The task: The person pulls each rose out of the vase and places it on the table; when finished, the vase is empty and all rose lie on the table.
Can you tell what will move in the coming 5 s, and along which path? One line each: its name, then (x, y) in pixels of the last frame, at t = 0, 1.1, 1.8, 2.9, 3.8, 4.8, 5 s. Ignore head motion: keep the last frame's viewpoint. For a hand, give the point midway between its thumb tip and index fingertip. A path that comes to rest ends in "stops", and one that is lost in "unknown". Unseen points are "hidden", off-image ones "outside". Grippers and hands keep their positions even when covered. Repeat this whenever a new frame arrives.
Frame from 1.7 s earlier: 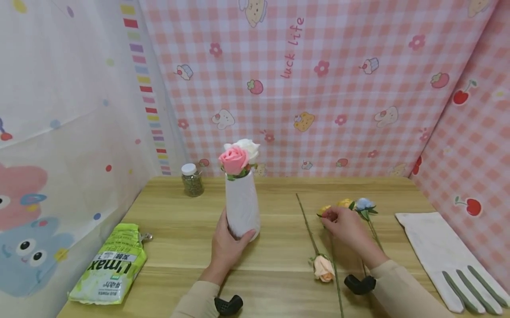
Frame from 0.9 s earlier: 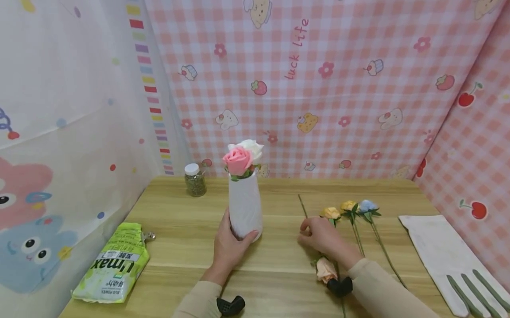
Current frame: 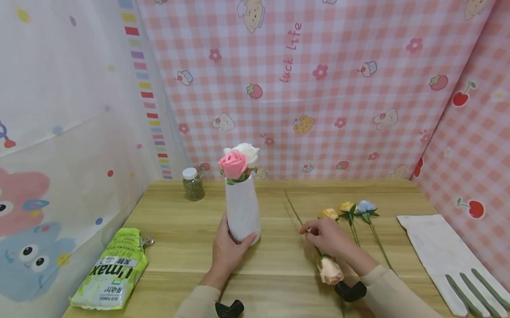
peach rose: (330, 269) (300, 188) (287, 205) (286, 214) stops
right hand: (300, 231) (297, 217) (289, 228) (290, 230) (286, 223) (277, 191) (264, 173)

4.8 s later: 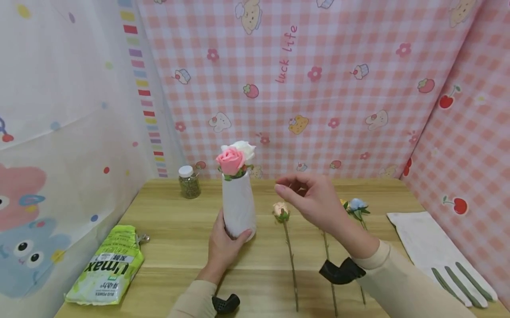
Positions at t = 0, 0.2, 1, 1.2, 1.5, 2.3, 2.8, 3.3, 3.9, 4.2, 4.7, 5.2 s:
white rose: (245, 151) (245, 151) (244, 150) (242, 152) (235, 149) (243, 150) (246, 156) (256, 129) (369, 99) (382, 123) (316, 184) (309, 189)
right hand: (273, 187) (260, 169) (240, 152) (238, 157) (242, 160) (249, 158) (246, 166) (262, 142) (370, 113) (391, 128) (323, 178) (310, 187)

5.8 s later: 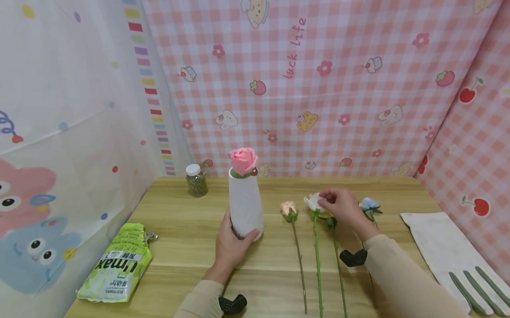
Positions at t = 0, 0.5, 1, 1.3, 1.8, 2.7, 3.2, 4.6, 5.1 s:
white rose: (316, 203) (305, 212) stops
pink rose: (244, 161) (244, 161) (244, 161) (244, 161) (233, 160) (239, 155) (243, 148) (427, 109) (360, 136)
right hand: (314, 197) (312, 189) (274, 179) (248, 182) (242, 172) (239, 170) (242, 163) (368, 126) (339, 164)

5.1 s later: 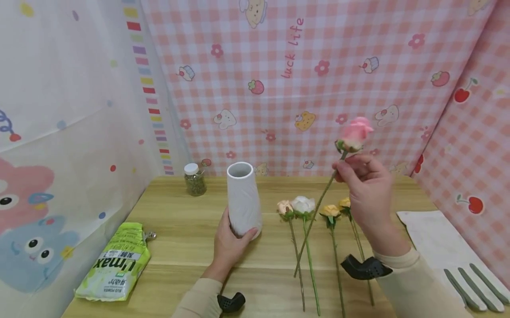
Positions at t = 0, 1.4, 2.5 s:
pink rose: (355, 134) (276, 177) (276, 193)
right hand: (336, 163) (272, 196) (279, 205)

